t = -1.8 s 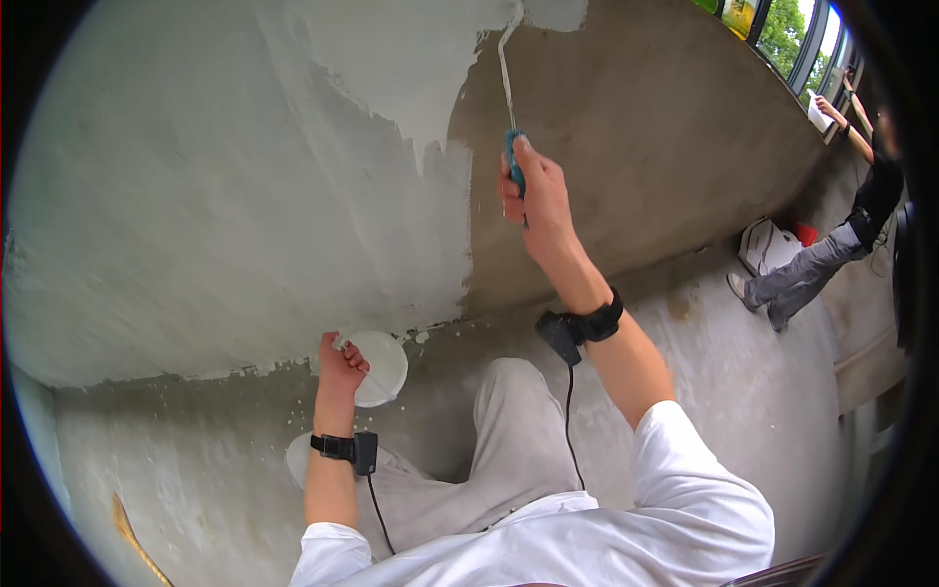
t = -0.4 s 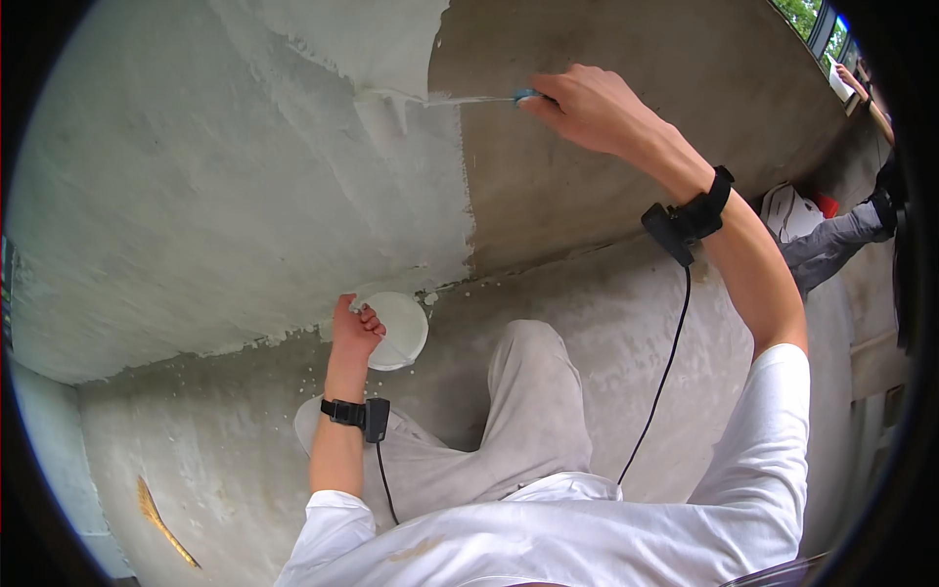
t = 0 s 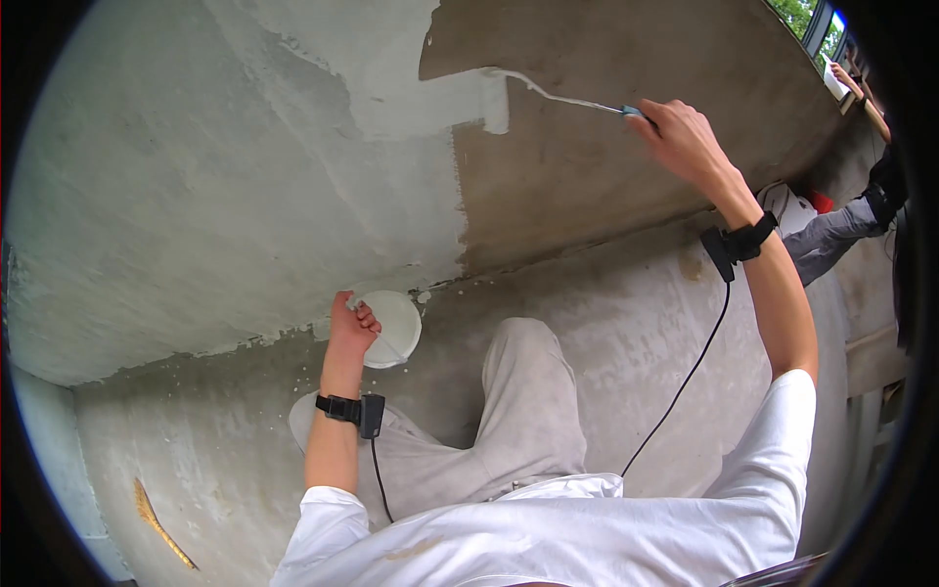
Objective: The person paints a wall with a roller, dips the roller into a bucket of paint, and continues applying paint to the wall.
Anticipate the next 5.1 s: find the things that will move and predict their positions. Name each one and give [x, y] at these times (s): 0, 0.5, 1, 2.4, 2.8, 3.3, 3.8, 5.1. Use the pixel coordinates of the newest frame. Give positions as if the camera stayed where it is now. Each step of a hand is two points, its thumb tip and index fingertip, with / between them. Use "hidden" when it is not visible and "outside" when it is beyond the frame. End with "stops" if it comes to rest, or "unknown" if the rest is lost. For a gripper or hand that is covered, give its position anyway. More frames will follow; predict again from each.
paint roller with blue handle: [550, 97] [497, 83] [486, 61] [430, 182] [363, 74] [412, 95] [458, 134] [514, 19]
right hand: [635, 117]/[654, 126] [589, 111]/[611, 123] [589, 87]/[612, 102] [459, 244]/[464, 265] [391, 135]/[401, 169] [441, 156]/[449, 185] [484, 206]/[481, 234] [540, 97]/[532, 134]

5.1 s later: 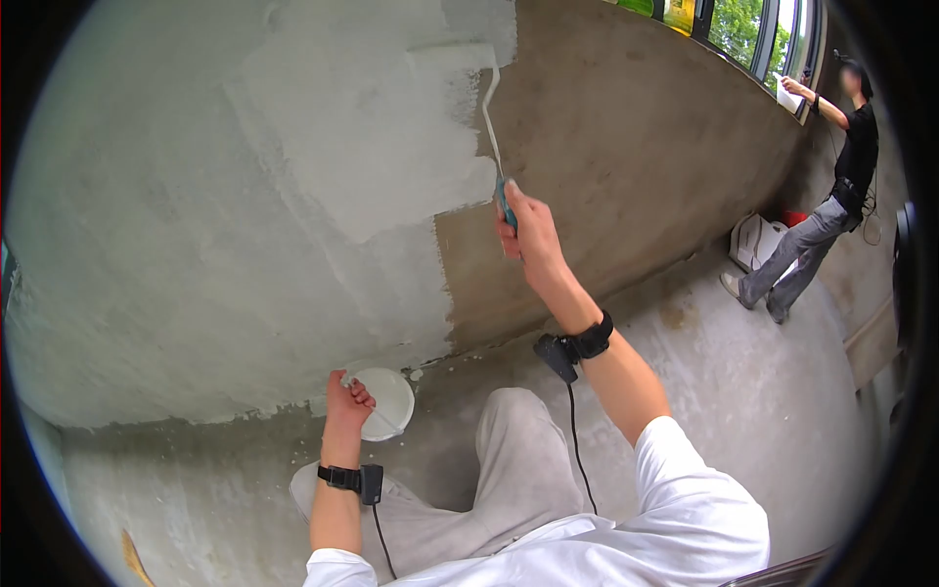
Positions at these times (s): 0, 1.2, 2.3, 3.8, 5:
paint roller with blue handle: [487, 117] [498, 228] [508, 127] [474, 256] [488, 299]
right hand: [512, 185]/[507, 218] [518, 282]/[515, 309] [500, 211]/[511, 229] [473, 318]/[479, 328] [510, 349]/[519, 355]

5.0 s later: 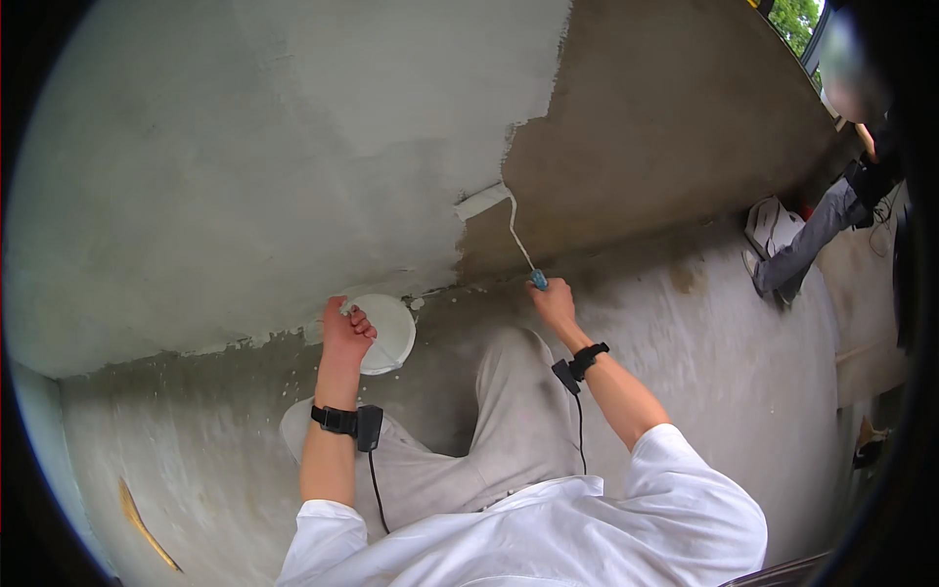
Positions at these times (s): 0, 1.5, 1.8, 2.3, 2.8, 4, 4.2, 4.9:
paint roller with blue handle: [512, 227] [420, 98] [359, 10] [494, 156] outside outside [537, 22] outside
right hand: [531, 286]/[540, 293] [450, 147]/[469, 176] [410, 56]/[442, 95] [521, 217]/[526, 241] outside/[447, 17] outside [538, 80]/[534, 116] [562, 25]/[554, 68]

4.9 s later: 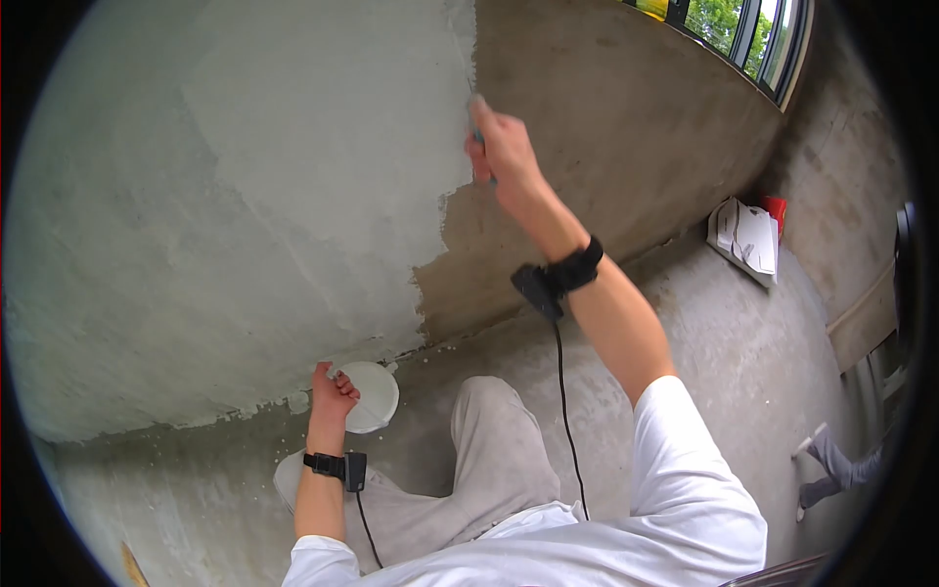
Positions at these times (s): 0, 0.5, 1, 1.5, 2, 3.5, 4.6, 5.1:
paint roller with blue handle: [469, 51] [477, 111] [476, 10] outside outside outside [517, 3] [500, 167]
right hand: [477, 102]/[475, 141] [485, 178]/[479, 209] [493, 63]/[485, 105] [480, 54]/[474, 96] [506, 27]/[500, 68] [505, 12]/[494, 53] [541, 59]/[535, 101] [524, 229]/[520, 260]

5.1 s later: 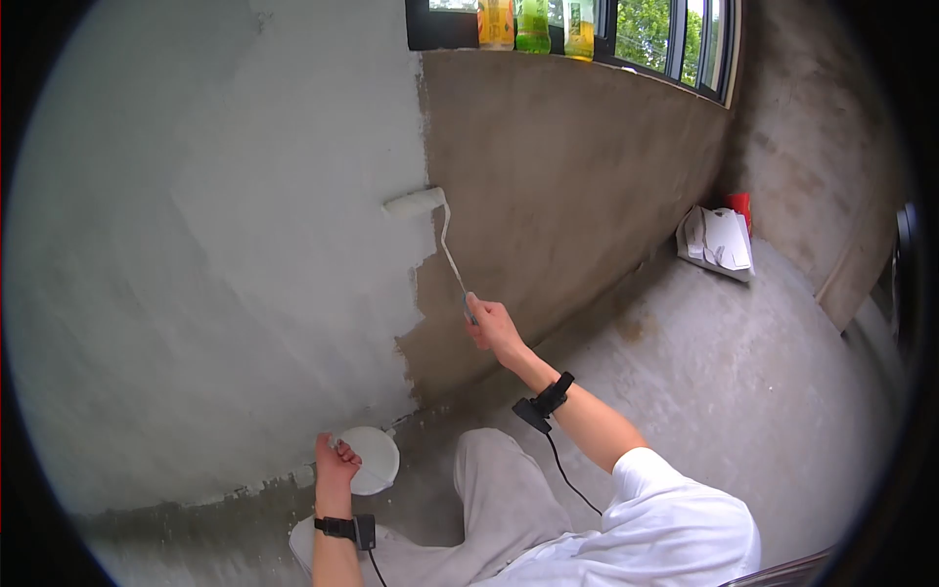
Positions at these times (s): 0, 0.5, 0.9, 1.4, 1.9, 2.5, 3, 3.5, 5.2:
paint roller with blue handle: [443, 242] [452, 334] [420, 398] [412, 451] [400, 458] [395, 458] [391, 447] [403, 438] [422, 370]
right hand: [472, 295]/[473, 322] [479, 370]/[486, 391] [466, 437]/[477, 441] [458, 462]/[461, 458] [436, 467]/[445, 468] [430, 468]/[437, 467] [441, 471]/[441, 462] [456, 465]/[456, 456] [451, 406]/[447, 413]

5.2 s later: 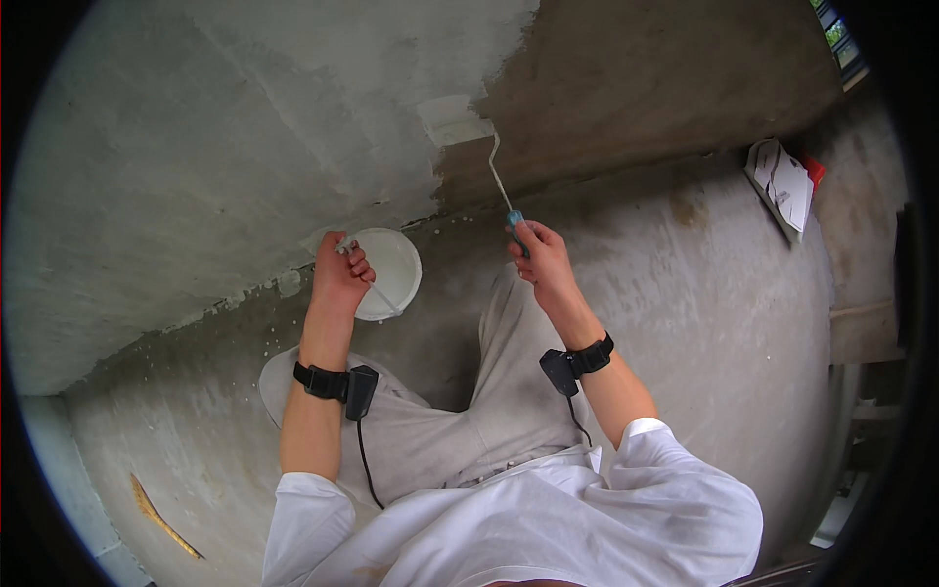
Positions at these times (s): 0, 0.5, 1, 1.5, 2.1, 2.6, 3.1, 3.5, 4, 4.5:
paint roller with blue handle: [491, 164] [519, 115] [515, 154] [572, 71] [553, 118] [555, 121] [577, 88] [606, 48] [609, 36] [596, 44]
right hand: [520, 224]/[510, 233] [544, 197]/[531, 205] [546, 217]/[536, 223] [604, 152]/[586, 156] [587, 188]/[573, 196] [585, 192]/[570, 198] [607, 167]/[592, 172] [637, 132]/[617, 137] [644, 122]/[624, 126] [629, 131]/[612, 141]

